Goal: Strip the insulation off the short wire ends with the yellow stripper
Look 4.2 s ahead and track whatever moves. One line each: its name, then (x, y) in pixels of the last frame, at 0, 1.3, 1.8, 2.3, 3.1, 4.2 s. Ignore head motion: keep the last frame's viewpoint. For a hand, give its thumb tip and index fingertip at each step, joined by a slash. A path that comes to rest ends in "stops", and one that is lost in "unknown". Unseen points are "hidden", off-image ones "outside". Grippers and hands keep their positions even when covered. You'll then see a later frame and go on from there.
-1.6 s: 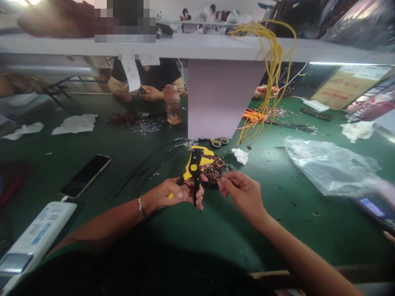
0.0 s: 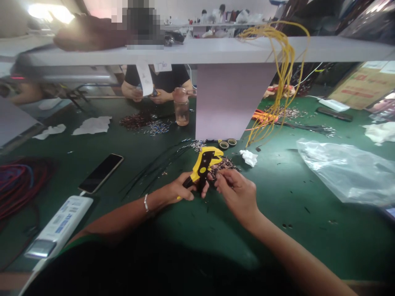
yellow and black wire stripper: (202, 169) (212, 192) (210, 178) (200, 170) (204, 174) (209, 184)
short black wire: (214, 177) hidden (221, 189) (215, 180) (212, 181) hidden
left hand: (193, 200)/(207, 183) (205, 194)/(208, 175) (196, 195)/(209, 176) (193, 202)/(205, 186) (193, 205)/(206, 189) (198, 189)/(207, 170)

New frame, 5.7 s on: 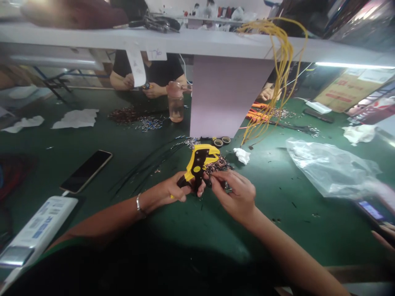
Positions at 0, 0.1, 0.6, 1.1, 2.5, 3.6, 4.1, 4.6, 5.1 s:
short black wire: (207, 178) (206, 180) (203, 180) (207, 179) (222, 177) (221, 178) (219, 180) (217, 181) (215, 182)
left hand: (187, 202)/(197, 186) (187, 203)/(197, 188) (186, 205)/(202, 187) (188, 198)/(200, 188) (187, 200)/(208, 183) stops
right hand: (214, 177)/(208, 178) (211, 180)/(205, 180) (205, 183)/(200, 181) (207, 185)/(205, 181) (229, 178)/(223, 174) (226, 177)/(224, 177) (221, 183)/(221, 182) (219, 184)/(219, 182) (218, 184)/(218, 184)

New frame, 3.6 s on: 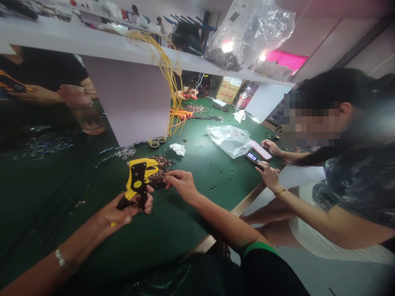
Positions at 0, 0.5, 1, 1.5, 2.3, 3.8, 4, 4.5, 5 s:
yellow and black wire stripper: (138, 183) (137, 183) (138, 183) (136, 181) (132, 181) stops
short black wire: (162, 179) (161, 182) (158, 183) (157, 185) (158, 184) (157, 186) stops
left hand: (128, 221)/(152, 190) (129, 220)/(152, 190) (128, 219)/(152, 190) (127, 217)/(150, 188) (124, 216)/(147, 186) (121, 213)/(144, 185) stops
right hand: (166, 177)/(165, 177) (162, 183)/(164, 183) (161, 186)/(161, 183) (160, 186)/(161, 186) (159, 184)/(161, 184) (160, 186)/(159, 187) (159, 187)/(159, 188) stops

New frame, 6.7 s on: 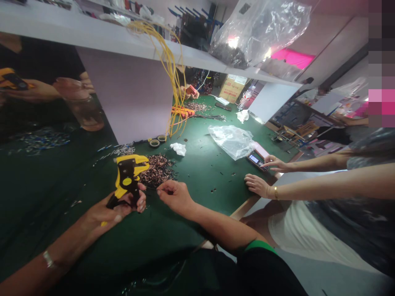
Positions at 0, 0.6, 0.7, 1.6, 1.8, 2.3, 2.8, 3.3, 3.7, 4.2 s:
yellow and black wire stripper: (127, 181) (127, 181) (127, 181) (128, 182) (126, 184) (123, 184) (123, 187) (126, 190) (124, 192) (124, 193)
short black wire: (155, 190) (155, 190) (155, 190) (162, 188) (159, 189) (148, 185) (138, 191) (136, 198) (133, 201) (132, 203)
left hand: (119, 217)/(142, 187) (119, 218)/(142, 189) (117, 217)/(142, 187) (121, 223)/(142, 193) (117, 225)/(140, 194) (110, 230)/(138, 195) (111, 231)/(134, 203) (115, 232)/(131, 210) (113, 235)/(130, 212) (112, 238)/(126, 213)
right hand: (157, 192)/(156, 193) (158, 192)/(156, 193) (158, 192)/(156, 194) (163, 189)/(163, 189) (161, 189)/(162, 190) (154, 184)/(152, 188) (142, 190)/(138, 195) (139, 199)/(133, 198) (135, 205)/(127, 202) (137, 207)/(123, 204)

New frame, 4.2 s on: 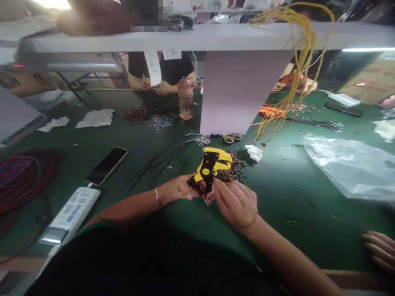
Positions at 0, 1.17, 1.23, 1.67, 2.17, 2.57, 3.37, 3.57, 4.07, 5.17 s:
yellow and black wire stripper: (206, 171) (207, 174) (207, 174) (206, 174) (208, 172) (210, 170) (221, 187) (220, 182) (216, 172) (219, 186)
short black wire: (213, 183) (214, 185) (214, 185) (215, 185) (216, 184) (223, 174) (224, 174) (224, 175) (224, 175) hidden
right hand: (217, 188)/(213, 181) (216, 189)/(213, 183) (216, 189)/(214, 183) (218, 189)/(214, 184) (220, 186)/(215, 182) (227, 175)/(226, 175) (229, 176)/(230, 177) (228, 176)/(229, 178) (223, 175)/(225, 178) (224, 188)/(228, 181)

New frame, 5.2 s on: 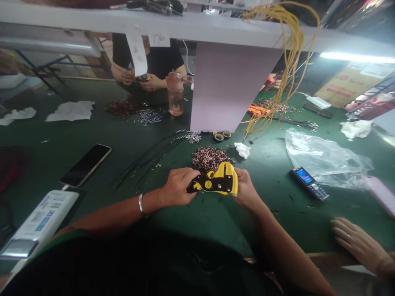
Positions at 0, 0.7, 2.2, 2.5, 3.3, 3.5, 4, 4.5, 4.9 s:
yellow and black wire stripper: (209, 184) (201, 165) (198, 163) (199, 163) (200, 165) (201, 167) stops
short black wire: hidden (214, 171) (214, 171) (216, 171) (216, 172) (213, 172) (211, 177) (211, 178) (211, 181)
left hand: (194, 186)/(201, 179) (196, 189)/(201, 181) (181, 189)/(204, 184) (183, 187)/(204, 184) (192, 187)/(206, 185) (192, 191)/(207, 188) stops
right hand: (214, 187)/(217, 179) (214, 171)/(215, 173) (217, 172)/(216, 173) (218, 172)/(216, 174) (217, 172)/(215, 175) (216, 172)/(214, 174) (212, 178)/(211, 180) (214, 180)/(212, 180) (215, 183)/(213, 184)

